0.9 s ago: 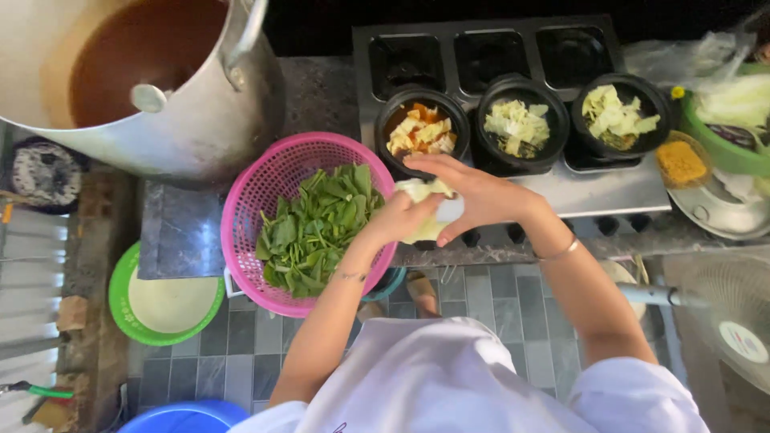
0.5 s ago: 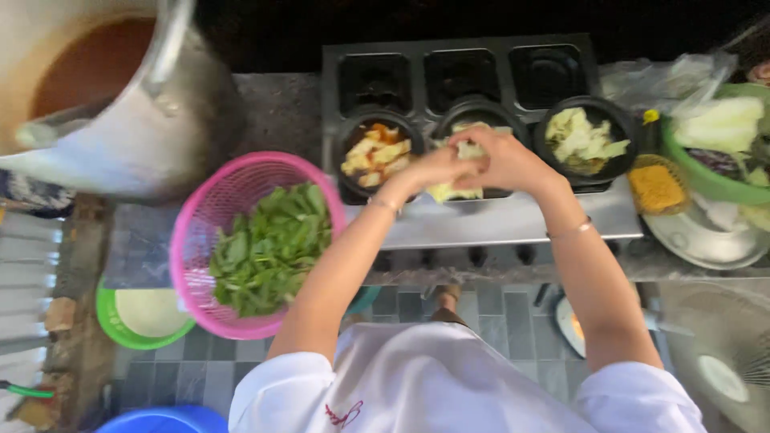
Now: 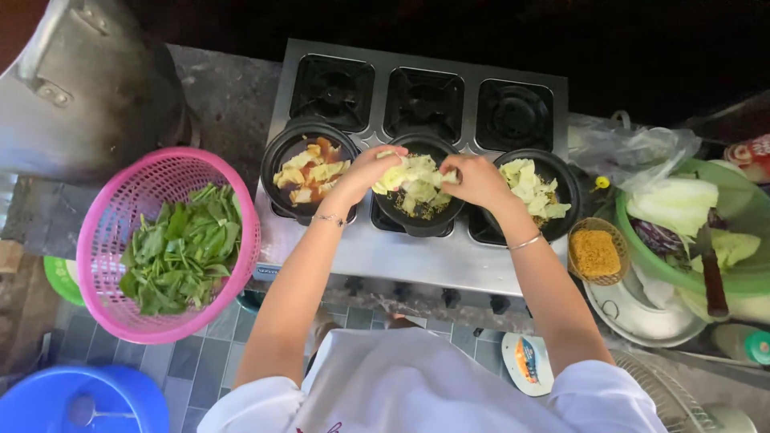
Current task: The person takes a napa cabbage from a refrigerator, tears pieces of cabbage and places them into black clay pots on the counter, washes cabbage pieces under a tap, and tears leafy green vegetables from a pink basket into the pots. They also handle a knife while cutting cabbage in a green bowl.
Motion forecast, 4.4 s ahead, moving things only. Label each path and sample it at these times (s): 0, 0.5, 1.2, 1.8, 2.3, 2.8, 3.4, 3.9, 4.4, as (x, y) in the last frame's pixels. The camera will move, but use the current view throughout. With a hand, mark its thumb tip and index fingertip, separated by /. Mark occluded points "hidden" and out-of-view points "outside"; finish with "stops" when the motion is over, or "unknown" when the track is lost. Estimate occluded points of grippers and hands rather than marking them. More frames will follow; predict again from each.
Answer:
pale napa cabbage leaves: (395, 173) (417, 172) (472, 171) (539, 196) (520, 189) stops
bunch of leafy green vegetables: (183, 250) (183, 250) (183, 250) (183, 250) (183, 250) (183, 250) (188, 244) (146, 227) (119, 243)
left hand: (402, 160)/(408, 155) (418, 141)/(409, 140) (470, 154)/(481, 144) (542, 187)/(550, 164) (453, 204)/(466, 172) (119, 299)/(80, 281) (196, 284)/(147, 226) (149, 274)/(128, 226) (97, 245)/(78, 223)
right hand: (439, 190)/(441, 172) (424, 177)/(425, 164) (531, 175)/(528, 162) (563, 208)/(566, 195) (558, 206)/(558, 199) (205, 284)/(154, 234) (203, 255)/(177, 220) (143, 239)/(126, 197) (148, 248)/(128, 200)

